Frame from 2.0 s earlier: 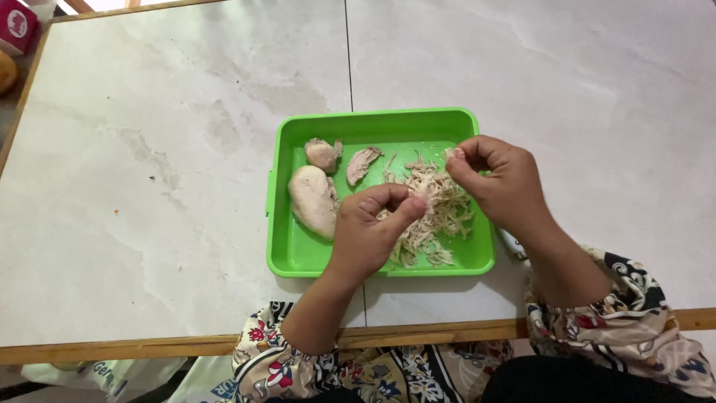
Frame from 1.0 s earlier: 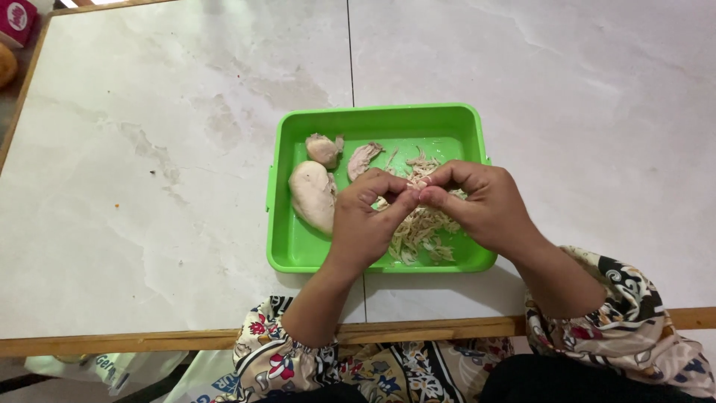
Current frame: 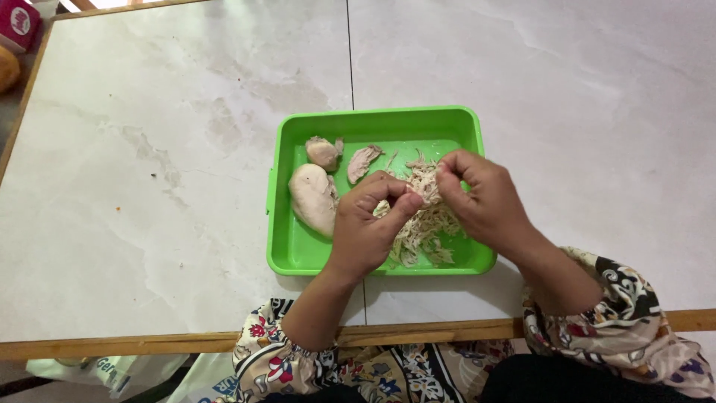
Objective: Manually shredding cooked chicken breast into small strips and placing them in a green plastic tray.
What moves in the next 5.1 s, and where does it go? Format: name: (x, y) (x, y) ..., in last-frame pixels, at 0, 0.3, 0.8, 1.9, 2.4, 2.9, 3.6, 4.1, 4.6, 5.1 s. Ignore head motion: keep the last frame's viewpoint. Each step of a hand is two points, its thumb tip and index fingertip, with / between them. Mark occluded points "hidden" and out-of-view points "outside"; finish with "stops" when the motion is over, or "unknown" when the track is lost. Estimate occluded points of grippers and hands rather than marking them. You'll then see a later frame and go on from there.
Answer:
small scrap of cooked chicken: (413, 191) (417, 190) (405, 182) (399, 187) (404, 182) hidden hidden hidden hidden hidden
elongated cooked chicken chunk: (361, 162) (361, 162) (361, 162) (361, 162) (361, 162) (381, 159) (404, 155) (435, 172) (441, 184) (431, 167)
left hand: (420, 194)/(417, 198) (415, 191)/(412, 192) (407, 185)/(402, 191) (402, 188)/(403, 193) (411, 186)/(412, 193) (379, 162)/(386, 167) (406, 186)/(397, 176) (433, 196)/(426, 191) (434, 193)/(436, 199) (429, 184)/(424, 178)
right hand: (441, 175)/(436, 184) (426, 196)/(425, 185) (444, 168)/(441, 180) (439, 175)/(438, 187) (452, 171)/(446, 181) (421, 224)/(411, 213) (430, 182)/(426, 167) (430, 187)/(431, 196) (438, 188)/(434, 199) (425, 197)/(430, 189)

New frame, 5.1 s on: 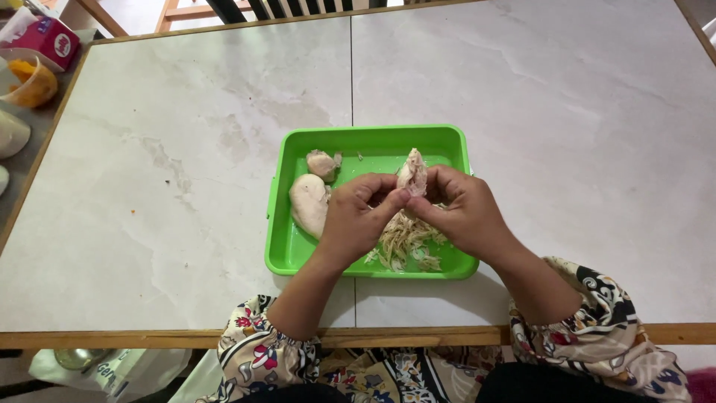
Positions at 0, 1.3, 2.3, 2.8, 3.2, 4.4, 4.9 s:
elongated cooked chicken chunk: (413, 176) (414, 182) (408, 187) (408, 191) (393, 178) (402, 190) (402, 185)
left hand: (409, 190)/(406, 185) (420, 196)/(412, 188) (407, 194)/(402, 190) (407, 200)/(398, 198) (398, 185)/(394, 186) stops
right hand: (406, 202)/(411, 195) (417, 190)/(419, 190) (411, 199)/(414, 206) (412, 197)/(409, 193) (422, 192)/(419, 184) (412, 190)/(411, 203) (406, 201)/(398, 190)

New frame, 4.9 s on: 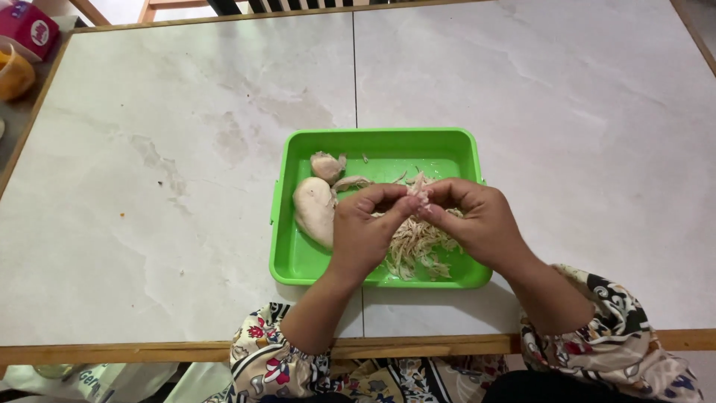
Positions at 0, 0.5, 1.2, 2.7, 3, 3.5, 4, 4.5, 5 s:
elongated cooked chicken chunk: (420, 193) (412, 191) (407, 185) (424, 198) (415, 203) (421, 189) (401, 192) (426, 200) (425, 192)
left hand: (418, 197)/(410, 192) (422, 200)/(416, 198) (414, 199)/(408, 196) (426, 206)/(418, 204) (415, 205)/(415, 205) (418, 200)/(410, 194) (399, 193)/(400, 193) (422, 206)/(419, 207) (428, 206)/(425, 200)
right hand: (424, 210)/(416, 198) (438, 185)/(434, 189) (467, 169)/(459, 174) (427, 203)/(425, 209) (450, 183)/(447, 191) (426, 209)/(425, 204) (438, 203)/(438, 207) (425, 205)/(425, 209) (429, 198)/(428, 202)

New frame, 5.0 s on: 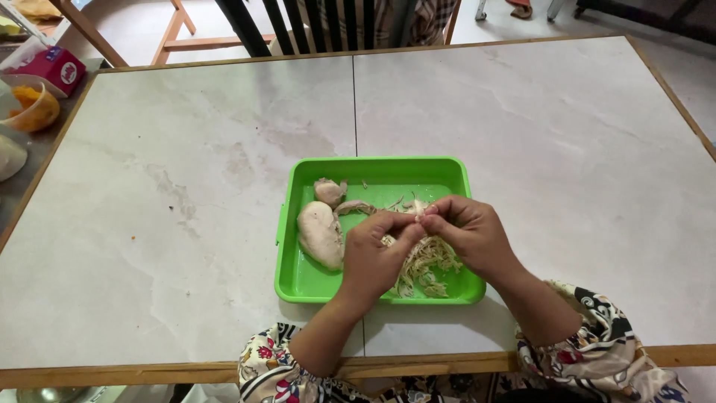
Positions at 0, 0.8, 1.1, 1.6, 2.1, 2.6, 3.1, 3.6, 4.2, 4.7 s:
curved cooked chicken strip: (355, 206) (355, 206) (355, 206) (355, 206) (355, 206) (355, 206) (355, 206) (351, 200) (408, 214) (398, 228)
left hand: (422, 226)/(419, 220) (420, 227)/(419, 224) (414, 232)/(413, 235) (416, 229)/(413, 228) (418, 229)/(414, 232) (414, 225)/(413, 230) (383, 249)/(406, 240) (300, 213)/(304, 204) (406, 209)/(407, 201) (404, 214)/(403, 214)
right hand: (423, 218)/(422, 222) (426, 219)/(425, 219) (421, 226)/(421, 233) (417, 228)/(419, 228) (420, 233)/(432, 211) (410, 231)/(411, 228) (434, 216)/(429, 207) (364, 209)/(366, 205) (403, 211)/(402, 211) (407, 213)/(409, 221)

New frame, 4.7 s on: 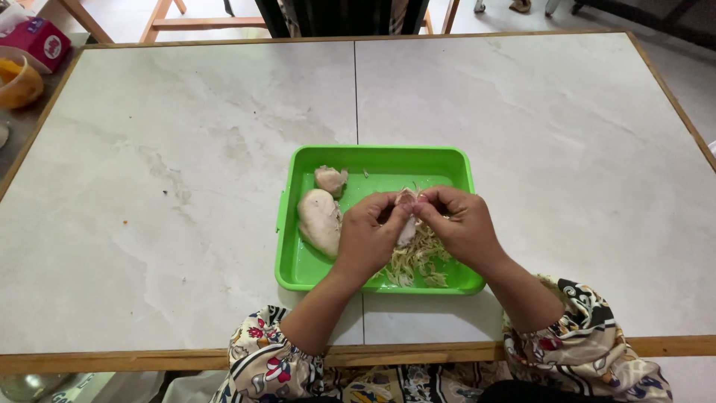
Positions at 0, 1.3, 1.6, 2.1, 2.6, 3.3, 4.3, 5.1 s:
curved cooked chicken strip: (406, 216) (408, 210) (412, 213) (413, 207) (454, 188) (404, 203) (394, 197) (387, 193)
left hand: (411, 202)/(409, 203) (412, 198)/(408, 191) (412, 202)/(409, 200) (377, 183)/(379, 187) (355, 176)/(354, 178) (409, 205)/(402, 200) (408, 199)/(406, 197) (388, 190)/(390, 198)
right hand: (413, 202)/(415, 210) (403, 217)/(401, 207) (410, 210)/(410, 214) (424, 205)/(430, 205) (445, 190)/(450, 181) (409, 231)/(416, 204) (419, 206)/(420, 206) (417, 209)/(415, 219)

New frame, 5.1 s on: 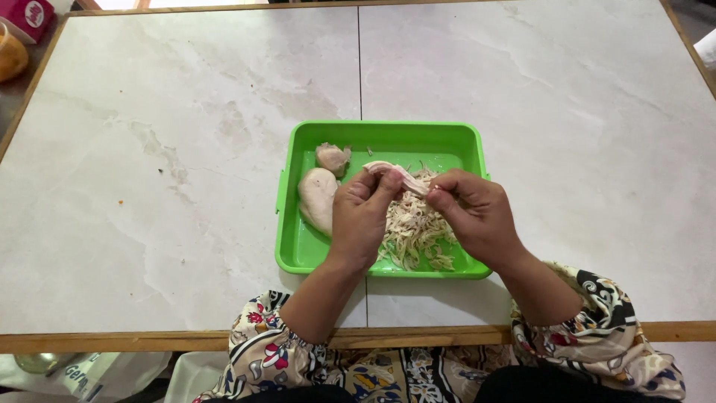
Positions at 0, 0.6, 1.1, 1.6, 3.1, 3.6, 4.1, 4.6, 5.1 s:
curved cooked chicken strip: (396, 175) (370, 162) (404, 191) (421, 202) (422, 191) (434, 193) (429, 196) (439, 188) hidden
thin cooked chicken sliver: hidden hidden hidden (359, 195) (359, 195) (359, 195) (359, 195) (359, 195) (416, 179)
left hand: (397, 170)/(399, 179) (377, 161)/(371, 155) (412, 183)/(408, 182) (423, 196)/(420, 199) (423, 192)/(410, 200) (427, 210)/(426, 206) (449, 220)/(423, 182) (430, 203)/(428, 196) (419, 189)/(423, 189)
right hand: (427, 191)/(425, 202) (440, 180)/(435, 170) (448, 173)/(442, 167) (424, 196)/(425, 201) (438, 188)/(436, 183) (440, 186)/(434, 190) (442, 182)/(445, 190) (442, 182)/(439, 192) (431, 192)/(428, 173)

